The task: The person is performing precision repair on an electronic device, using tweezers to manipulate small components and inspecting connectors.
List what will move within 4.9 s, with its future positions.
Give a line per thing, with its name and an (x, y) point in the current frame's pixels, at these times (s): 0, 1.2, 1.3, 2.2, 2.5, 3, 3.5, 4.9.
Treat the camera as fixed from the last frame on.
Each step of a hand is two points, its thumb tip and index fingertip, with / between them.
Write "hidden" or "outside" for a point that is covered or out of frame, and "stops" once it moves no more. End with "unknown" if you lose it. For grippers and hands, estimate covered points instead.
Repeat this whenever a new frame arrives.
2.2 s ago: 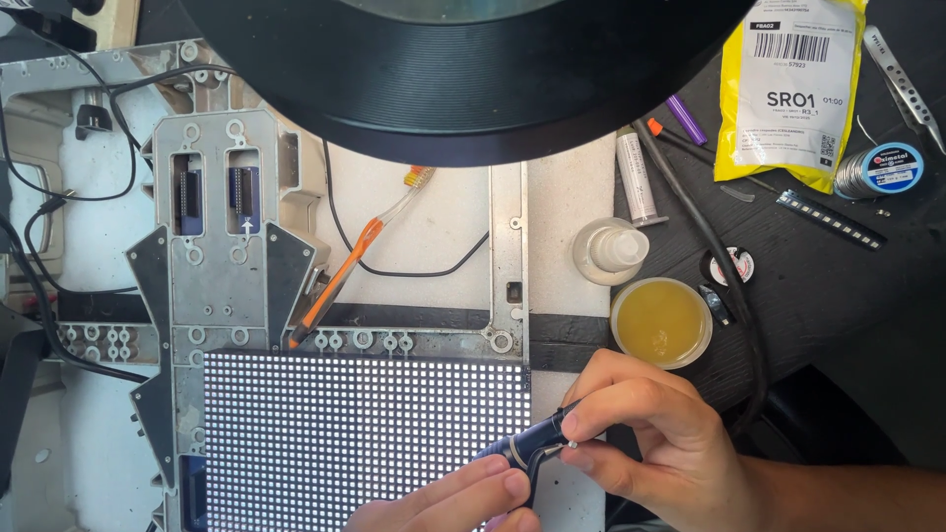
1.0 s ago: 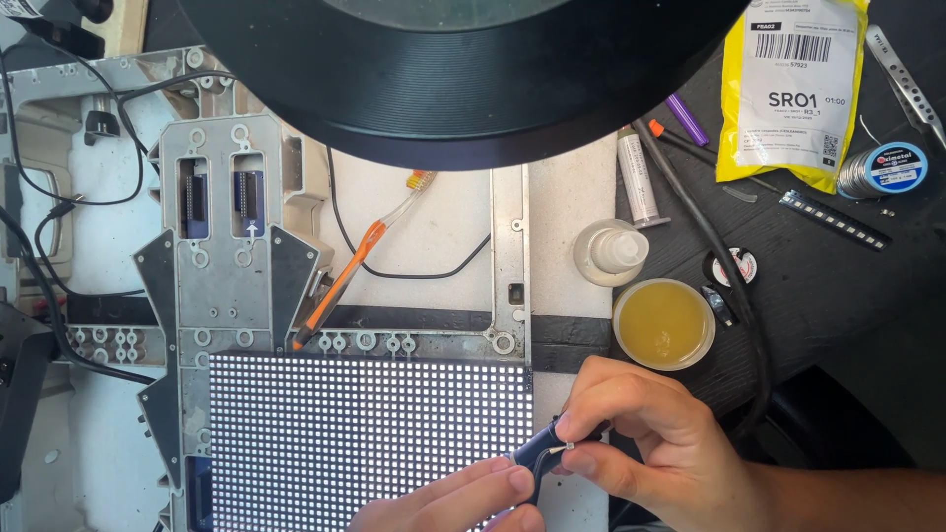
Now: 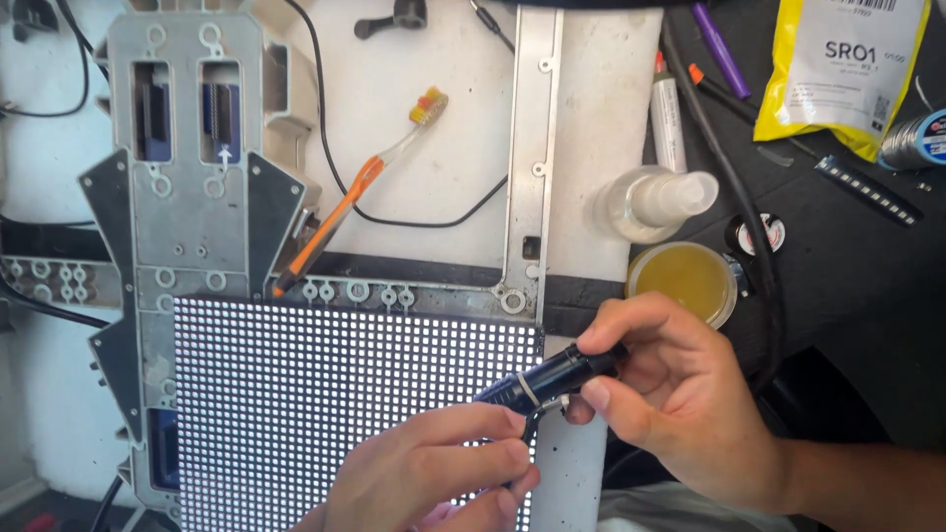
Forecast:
small black flashlight: (550, 377) (550, 390) (549, 392) (546, 411) (540, 419) (537, 423) (536, 417) (536, 409)
black curved tweezers: (528, 436) (517, 453) (515, 456) (498, 499) hidden hidden hidden outside
left hand: (517, 492)/(519, 459) (532, 489)/(501, 512) (533, 496)/(500, 510) (511, 531)/outside outside outside outside (491, 531)/outside
right hand: (588, 388)/(593, 351) (575, 406)/(589, 357) (576, 408)/(590, 357) (569, 431)/(584, 383) (561, 440)/(573, 397) (555, 444)/(572, 404) (554, 434)/(568, 395) (553, 429)/(572, 391)

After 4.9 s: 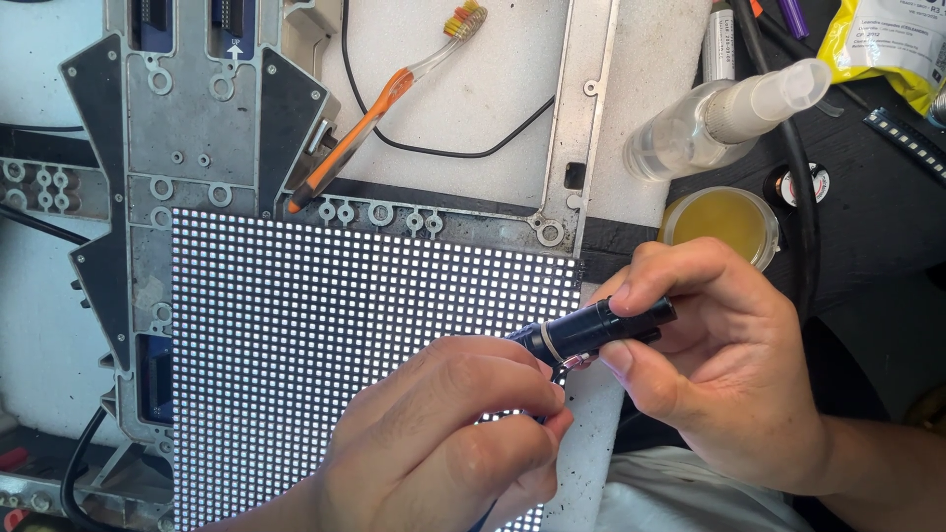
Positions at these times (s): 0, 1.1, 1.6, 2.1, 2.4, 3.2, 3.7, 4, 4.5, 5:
small black flashlight: (587, 328) (586, 326) (586, 327) (585, 326) (586, 326) (570, 331) (560, 346) (570, 331) (568, 324) (557, 322)
black curved tweezers: (520, 451) (503, 480) (495, 472) (493, 468) (494, 466) (404, 426) (452, 335) (497, 307) (500, 297) (491, 290)
left hand: (566, 428)/(532, 453) (565, 427)/(536, 438) (556, 426)/(529, 449) (558, 425)/(530, 446) (557, 422)/(528, 447) (510, 406)/(451, 381) (496, 365)/(513, 334) (511, 368)/(533, 327) (512, 357)/(532, 323) (522, 358)/(529, 314)
right hand: (604, 350)/(629, 309) (606, 350)/(628, 308) (607, 348)/(625, 306) (607, 346)/(624, 304) (607, 348)/(625, 304) (614, 377)/(617, 309) (607, 381)/(612, 319) (598, 363)/(605, 306) (592, 348)/(608, 289) (587, 344)/(598, 283)

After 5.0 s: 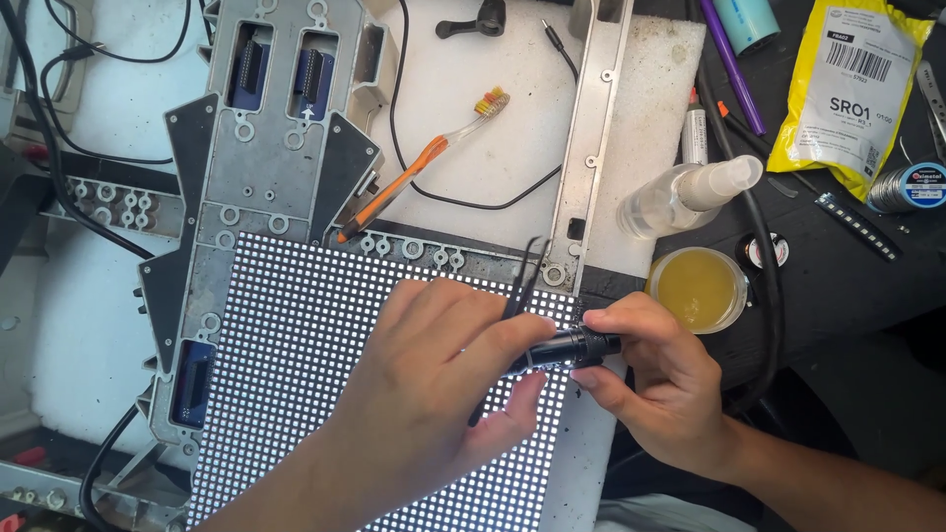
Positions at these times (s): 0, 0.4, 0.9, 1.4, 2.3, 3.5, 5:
small black flashlight: (562, 349) (566, 330) (580, 329) (598, 357) (595, 360) (592, 361) (611, 372)
black curved tweezers: (511, 315) (492, 358) (459, 371) (495, 425) (537, 451) (531, 446) (519, 353)
left hand: (534, 373)/(541, 335) (515, 364)/(518, 304) (511, 379)/(513, 333) (563, 455)/(547, 397) (574, 458)/(565, 425) (567, 447)/(553, 428) (562, 410)/(559, 360)
right hand: (585, 373)/(596, 320) (598, 359)/(599, 303) (618, 361)/(616, 304) (647, 375)/(611, 300) (627, 390)/(587, 312) (624, 389)/(590, 317) (668, 413)/(682, 349)

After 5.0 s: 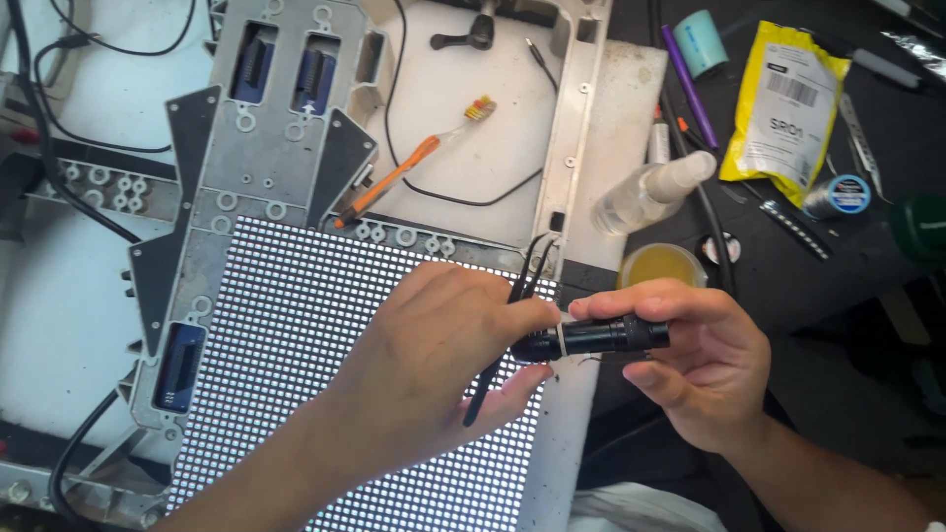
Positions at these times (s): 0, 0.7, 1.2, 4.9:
small black flashlight: (590, 338) (693, 372) (688, 361) (663, 383)
black curved tweezers: (510, 318) (588, 512) (663, 494) (550, 415)
left hand: (547, 371)/(546, 320) outside (710, 518)/(704, 491) outside
right hand: (639, 372)/(650, 316) (710, 394)/(725, 367) (712, 375)/(719, 364) (829, 483)/(801, 455)

